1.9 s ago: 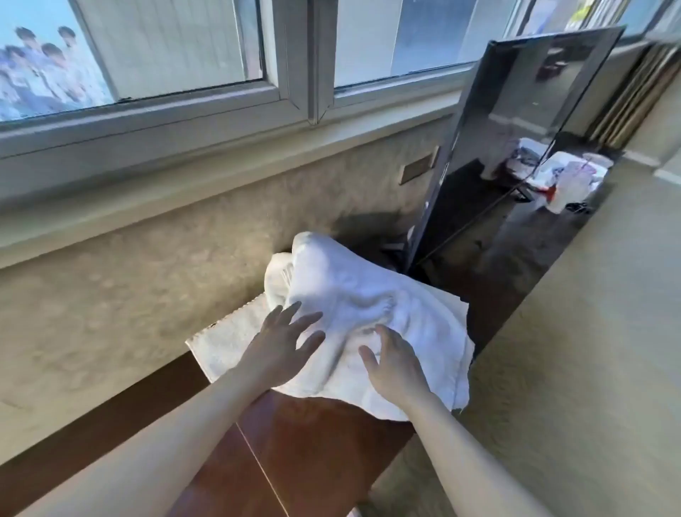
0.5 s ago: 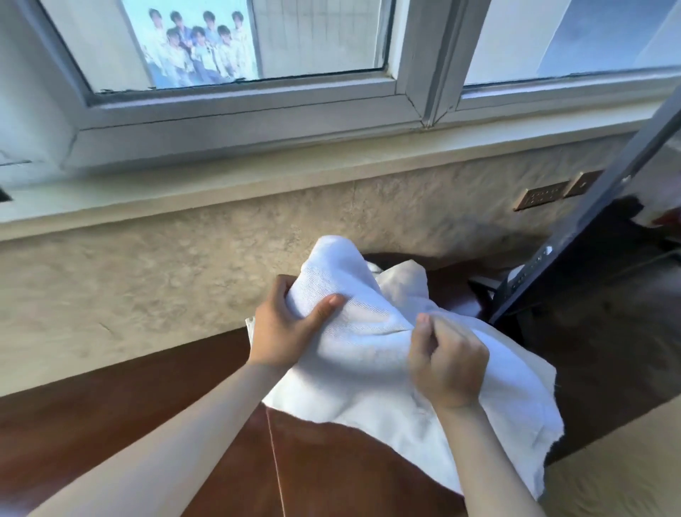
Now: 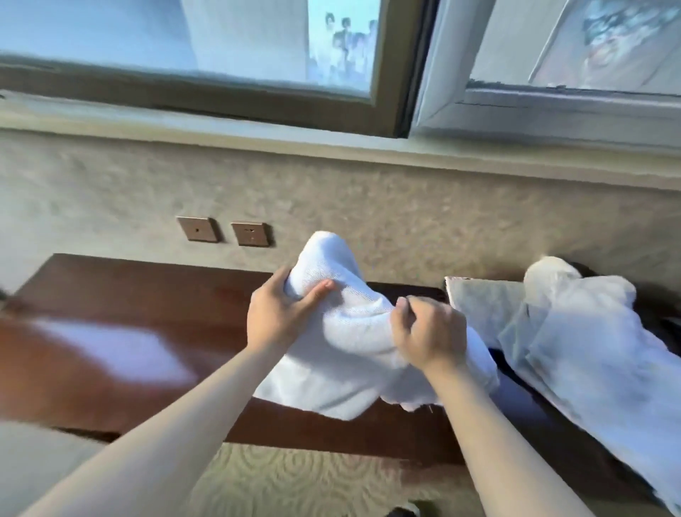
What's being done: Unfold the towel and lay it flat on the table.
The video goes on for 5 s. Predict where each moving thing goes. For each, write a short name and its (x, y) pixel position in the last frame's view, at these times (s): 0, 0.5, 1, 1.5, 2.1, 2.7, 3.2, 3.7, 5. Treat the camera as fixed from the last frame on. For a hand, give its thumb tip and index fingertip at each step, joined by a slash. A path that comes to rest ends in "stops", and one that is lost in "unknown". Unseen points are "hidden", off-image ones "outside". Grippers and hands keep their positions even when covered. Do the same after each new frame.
white towel with embossed lettering: (356, 341) (235, 357) (247, 353) (227, 353) (223, 341) (216, 342) (204, 337) (192, 337) (206, 351)
left hand: (333, 280)/(300, 297) (202, 320)/(178, 300) (171, 324)/(175, 332) (181, 310)/(183, 317) (159, 282)/(157, 285) (145, 285)/(139, 292) (119, 326)/(130, 324) (107, 344)/(116, 343) (214, 359)/(229, 335)
right hand: (404, 301)/(411, 325) (252, 316)/(266, 334) (220, 331)/(238, 320) (179, 324)/(218, 307) (184, 339)/(204, 315) (156, 345)/(181, 320) (134, 351)/(160, 322) (115, 342)/(140, 320) (256, 359)/(282, 342)

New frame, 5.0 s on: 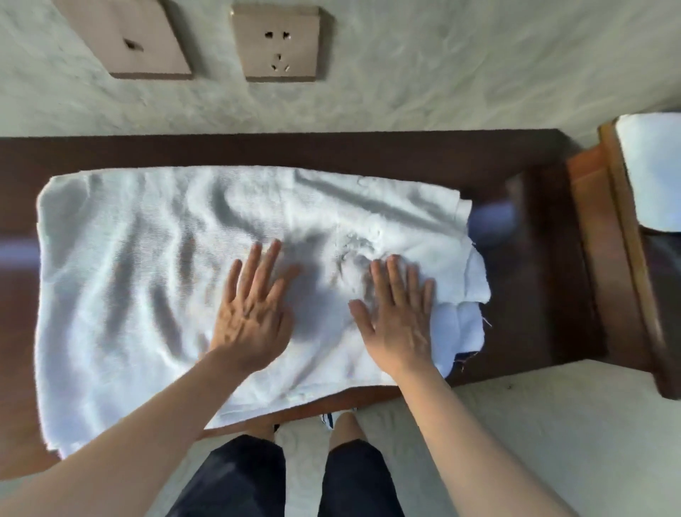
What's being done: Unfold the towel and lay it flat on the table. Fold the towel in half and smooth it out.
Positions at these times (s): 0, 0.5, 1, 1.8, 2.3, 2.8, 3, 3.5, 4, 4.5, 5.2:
white towel with embossed lettering: (261, 293) (334, 261) (398, 258) (370, 244) (371, 244) (349, 262) (352, 265) (345, 268) (357, 276) (363, 279) (359, 284)
left hand: (286, 307)/(293, 263) (416, 238)/(408, 210) (486, 182)/(464, 171) (475, 227)/(476, 193) (456, 235)/(449, 196) (434, 279)/(420, 237) (442, 281)/(428, 240) (428, 297)/(417, 256) (415, 353)/(423, 289) (395, 335)/(423, 304) (405, 342)/(418, 322)
right hand: (357, 297)/(381, 260) (448, 277)/(483, 262) (464, 292)/(484, 305) (495, 293)/(513, 296) (483, 202)/(487, 201) (489, 241)/(507, 237) (481, 267)/(495, 255) (494, 291)/(508, 291) (518, 295)/(507, 291) (537, 299)/(501, 289) (522, 337)/(531, 335)

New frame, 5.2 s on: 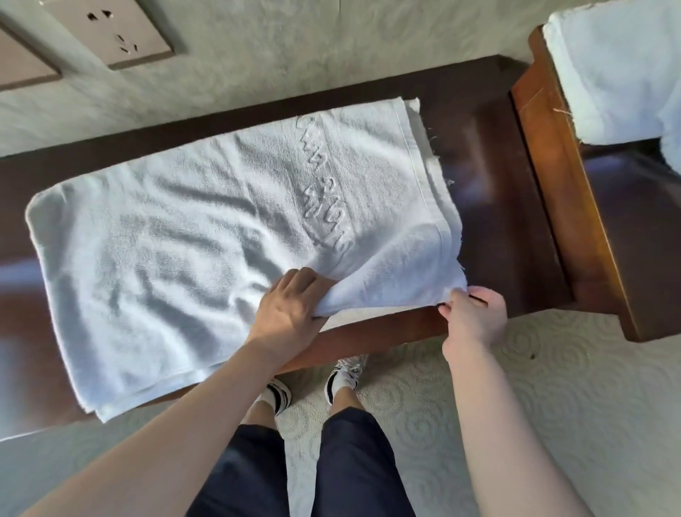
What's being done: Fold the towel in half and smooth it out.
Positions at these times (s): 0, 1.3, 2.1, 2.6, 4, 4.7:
left hand: (318, 305)/(329, 284) (312, 226)/(290, 182) (316, 229)/(294, 183) (317, 227)/(294, 183) (224, 295)/(217, 258) (98, 202)/(82, 170)
right hand: (458, 290)/(469, 286) (363, 233)/(368, 193) (384, 147)/(398, 115) (387, 227)/(413, 194) (242, 273)/(242, 241) (224, 287)/(234, 242)

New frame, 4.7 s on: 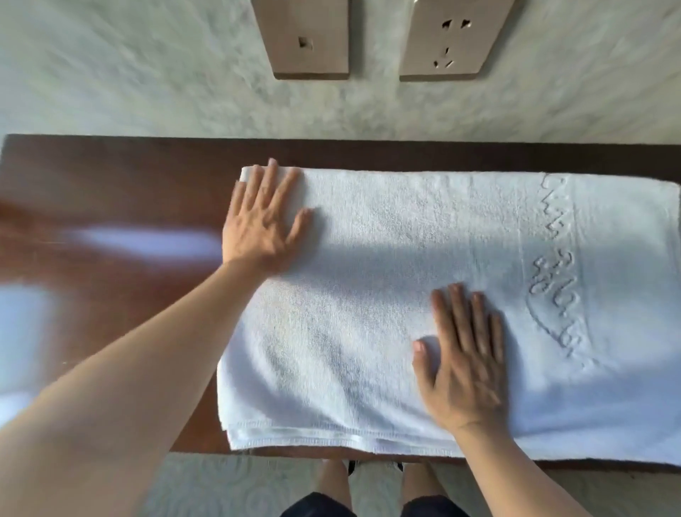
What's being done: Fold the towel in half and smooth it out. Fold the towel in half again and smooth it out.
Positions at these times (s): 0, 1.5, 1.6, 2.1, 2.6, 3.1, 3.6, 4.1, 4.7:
white towel with embossed lettering: (452, 309) (452, 309) (452, 309) (452, 309) (452, 309) (473, 305) (437, 313) (350, 312) (343, 306)
left hand: (308, 210)/(291, 170) (390, 369)/(392, 316) (393, 365)/(394, 312) (463, 355)/(460, 304) (569, 352)/(564, 300) outside/(676, 247) (595, 206)/(578, 187) (254, 227)/(246, 235) (271, 154)/(253, 171)
right hand: (424, 340)/(446, 291) (429, 335)/(446, 290) (430, 337)/(445, 291) (516, 325)/(525, 286) (644, 350)/(672, 320) outside (534, 328)/(546, 308) (239, 345)/(252, 323) (239, 395)/(255, 371)

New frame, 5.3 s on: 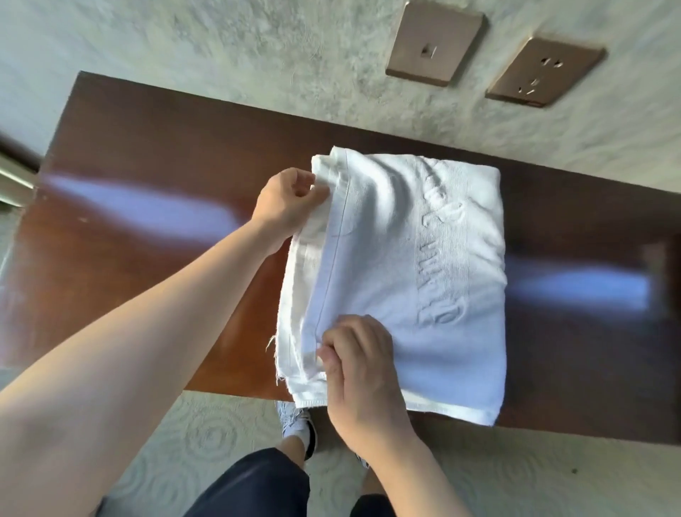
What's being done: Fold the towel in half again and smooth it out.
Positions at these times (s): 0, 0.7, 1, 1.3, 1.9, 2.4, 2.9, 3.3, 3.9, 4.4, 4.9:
white towel with embossed lettering: (396, 282) (391, 280) (388, 279) (383, 277) (381, 274) (381, 274) (381, 274) (386, 272) (436, 290) stops
left hand: (326, 184)/(316, 182) (358, 135)/(339, 149) (349, 146)/(325, 159) (336, 153)/(311, 154) (352, 309)/(336, 262) (418, 166)/(404, 137) (485, 215)/(493, 190) (393, 350)/(382, 305) (359, 238)/(339, 207) (324, 199)/(335, 198) (332, 194)/(330, 211)
right hand: (333, 346)/(329, 355) (312, 378)/(309, 328) (311, 381)/(298, 350) (296, 393)/(287, 352) (422, 317)/(442, 280) (423, 319)/(445, 277) (425, 318)/(444, 277) (434, 322)/(448, 287) (403, 309)/(408, 284) (399, 308)/(402, 279) (399, 309)/(402, 280)

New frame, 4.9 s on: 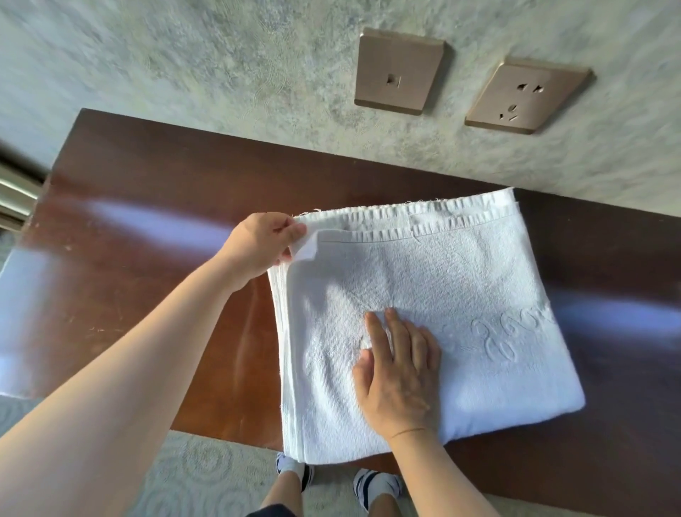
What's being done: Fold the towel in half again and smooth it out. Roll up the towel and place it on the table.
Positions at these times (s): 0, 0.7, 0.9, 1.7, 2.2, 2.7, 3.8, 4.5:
white towel with embossed lettering: (424, 325) (414, 323) (405, 326) (401, 297) (402, 297) (402, 297) (437, 235) (431, 228)
left hand: (302, 224)/(300, 242) (328, 270)/(332, 235) (379, 303)/(375, 260) (434, 320)/(431, 267) (402, 317)/(401, 273) (329, 354)/(347, 314) (422, 172)/(392, 171) (446, 213)/(449, 186)
right hand: (371, 349)/(377, 315) (370, 351)/(373, 312) (406, 341)/(402, 316) (521, 259)/(538, 230) (457, 309)/(484, 276) (397, 406)/(428, 350) (492, 191)/(535, 209) (460, 218)/(469, 195)

